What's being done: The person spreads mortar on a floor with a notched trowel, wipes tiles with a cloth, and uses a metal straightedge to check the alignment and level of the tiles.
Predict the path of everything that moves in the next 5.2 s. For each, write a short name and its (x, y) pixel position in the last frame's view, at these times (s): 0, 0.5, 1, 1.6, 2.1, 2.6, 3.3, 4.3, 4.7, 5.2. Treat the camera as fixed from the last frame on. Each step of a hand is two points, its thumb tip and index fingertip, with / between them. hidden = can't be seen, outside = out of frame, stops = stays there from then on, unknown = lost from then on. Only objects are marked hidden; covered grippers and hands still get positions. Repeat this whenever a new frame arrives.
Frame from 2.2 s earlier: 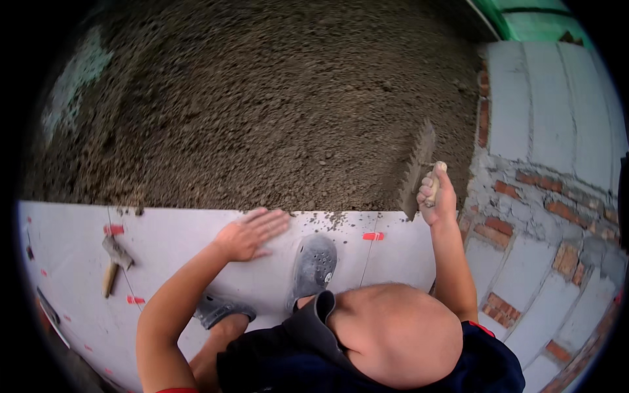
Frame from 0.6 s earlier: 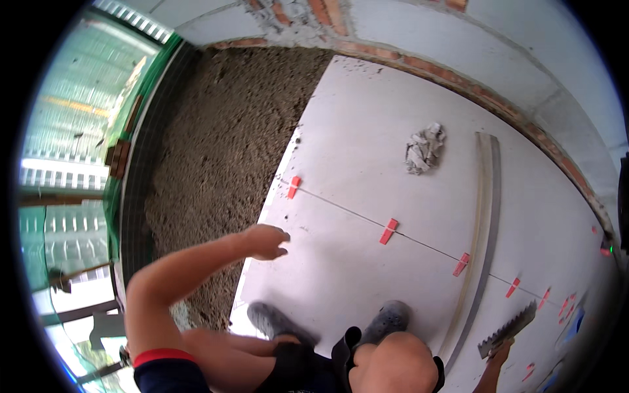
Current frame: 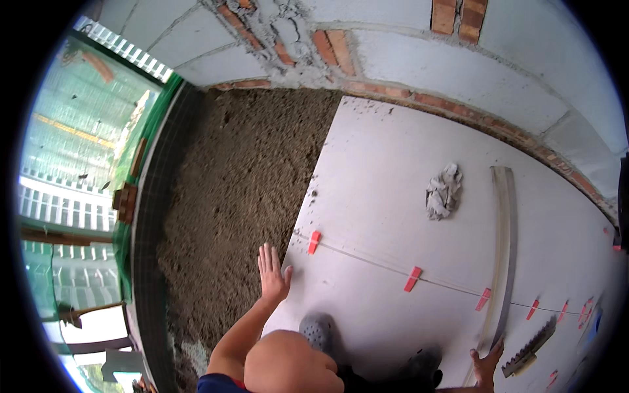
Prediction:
long metal straightedge: (502, 267) (541, 268) (503, 257) (519, 164) (457, 169) (539, 194) (366, 150) (452, 178) (443, 162) (414, 133)
crumpled grey cloth: (443, 192) (443, 192) (443, 192) (464, 214) (495, 272) stops
left hand: (298, 268)/(281, 247) (352, 184)/(340, 155) (369, 121)/(349, 103) (469, 245)/(470, 209) (430, 265)/(447, 222) (442, 285)/(407, 255) (389, 184)/(394, 190) (498, 227)/(487, 216) (365, 209)/(351, 183) (365, 171)/(374, 147)
right hand: (474, 351)/(504, 336) (484, 370)/(516, 357) (476, 384)/(514, 355) (505, 345)/(550, 299) (528, 310)/(561, 268) unknown

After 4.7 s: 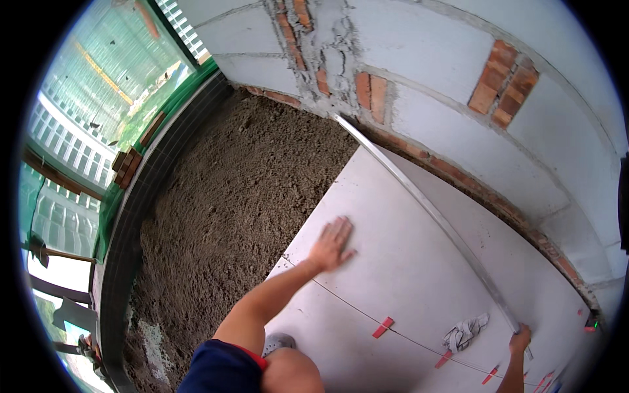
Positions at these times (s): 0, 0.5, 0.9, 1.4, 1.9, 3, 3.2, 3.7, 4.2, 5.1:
long metal straightedge: (437, 218) (412, 183) (387, 172) (381, 173) (347, 174) (268, 233) (282, 230) (347, 187) (329, 172) (279, 179)
left hand: (354, 251)/(348, 223) (366, 216)/(380, 195) (395, 206)/(406, 187) (397, 194)/(399, 189) (354, 184)/(355, 179) (257, 225)/(258, 221) (278, 226)/(279, 222) (356, 201)/(359, 198) (331, 171)/(334, 168) (296, 192)/(294, 189)
right hand: (517, 334)/(522, 325) (511, 287)/(511, 276) (492, 272)/(494, 259) (492, 289)/(497, 279) (458, 283)/(461, 271) (391, 290)/(388, 283) (411, 301)/(413, 290) (449, 331)/(457, 323) (426, 279)/(434, 269) (395, 265)/(401, 256)

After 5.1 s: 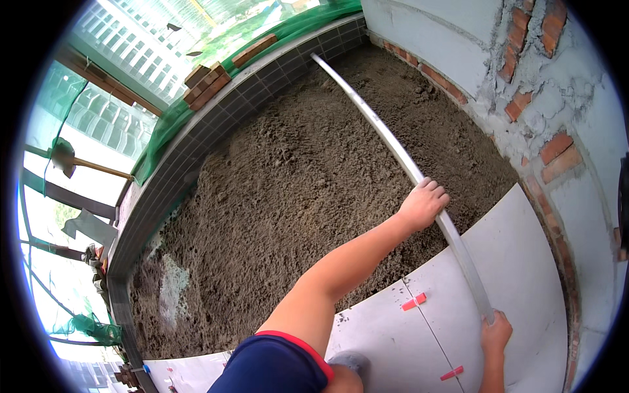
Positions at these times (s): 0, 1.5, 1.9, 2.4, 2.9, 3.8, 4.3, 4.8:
long metal straightedge: (418, 179) (364, 213) (393, 194) (458, 167) (420, 179) (360, 224) (358, 245) (402, 217)
left hand: (439, 207)/(439, 205) (397, 229)/(400, 228) (417, 216)/(421, 215) (474, 198)/(475, 199) (438, 204)/(440, 201) (377, 241)/(382, 236) (400, 265)/(404, 262) (434, 250)/(439, 247)
right hand: (485, 318)/(494, 311) (508, 297)/(509, 283) (500, 313)/(505, 303) (498, 323)/(507, 323) (489, 316)/(500, 313) (478, 323)/(484, 312) (511, 308)/(514, 297) (507, 334)/(514, 322)

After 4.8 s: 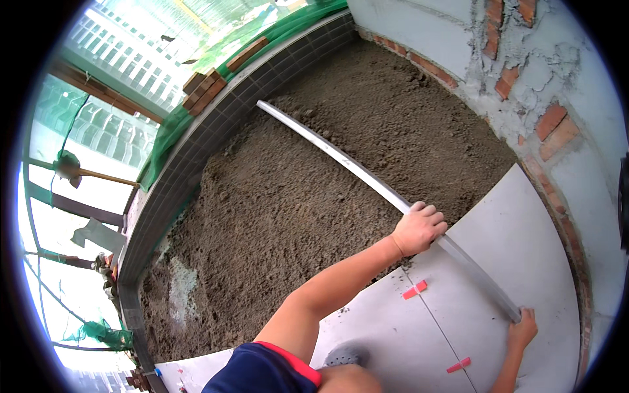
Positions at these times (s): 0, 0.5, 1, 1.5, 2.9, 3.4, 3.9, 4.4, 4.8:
long metal straightedge: (401, 204) (478, 204) (495, 211) (469, 161) (501, 206) (510, 193) (485, 159) (439, 171) (382, 236)
left hand: (434, 235)/(439, 232) (499, 267)/(502, 266) (517, 280)/(518, 278) (483, 195)/(487, 181) (526, 276)/(530, 269) (540, 246)/(542, 240) (490, 164)/(490, 155) (446, 177)/(448, 173) (395, 246)/(400, 243)
right hand: (517, 322)/(523, 310) (503, 370)/(513, 369) (508, 378)/(516, 377) (519, 306)/(530, 304) (521, 370)/(532, 363) (548, 343)/(555, 341) (533, 279)/(543, 276) (504, 294)/(515, 290) (492, 330)/(498, 321)

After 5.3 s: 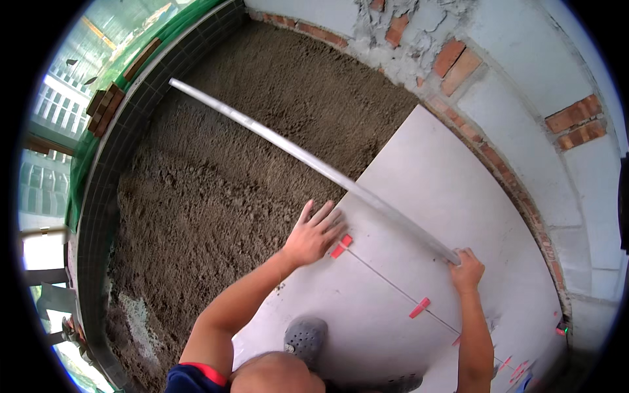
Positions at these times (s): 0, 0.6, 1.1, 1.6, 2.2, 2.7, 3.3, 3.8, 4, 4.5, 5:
long metal straightedge: (326, 171) (382, 147) (409, 154) (399, 149) (389, 153) (409, 145) (412, 146) (411, 149) (416, 163) (468, 207) (437, 160)
left hand: (337, 238)/(342, 224) (230, 177)/(219, 165) (350, 154)/(339, 133) (378, 160)/(378, 138) (382, 185)/(370, 150) (413, 133)/(395, 110) (413, 158)/(403, 126) (410, 160)/(420, 135) (424, 168)/(439, 158) (499, 252)/(501, 250) (452, 167)/(455, 164)
right hand: (449, 263)/(455, 252) (469, 287)/(480, 281) (471, 287)/(482, 284) (469, 289)/(480, 285) (467, 289)/(478, 284) (486, 298)/(496, 290) (493, 310)/(500, 302) (493, 303)/(500, 299) (496, 316)/(502, 310) (509, 347)/(513, 346) (512, 286)/(519, 278)

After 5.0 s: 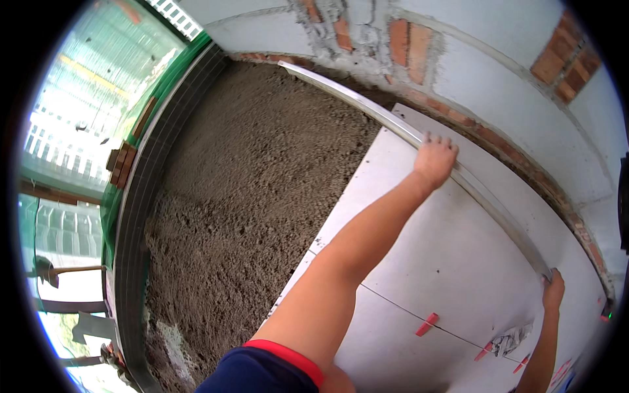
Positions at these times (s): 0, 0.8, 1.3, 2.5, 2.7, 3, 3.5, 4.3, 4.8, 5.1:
long metal straightedge: (437, 157) (269, 226) (212, 211) (259, 296) (299, 296) (317, 315) (272, 314) (254, 316) (259, 306) (221, 318)
left hand: (449, 162)/(452, 157) (279, 234)/(276, 225) (187, 203)/(191, 204) outside outside outside outside outside outside outside
right hand: (546, 282)/(554, 272) (467, 262)/(459, 250) (396, 287)/(390, 238) (256, 335)/(263, 327) (291, 331)/(299, 324) (314, 323)/(319, 319) (272, 334)/(278, 328) (266, 336)/(273, 330) (256, 335)/(263, 330) (220, 331)/(229, 329)

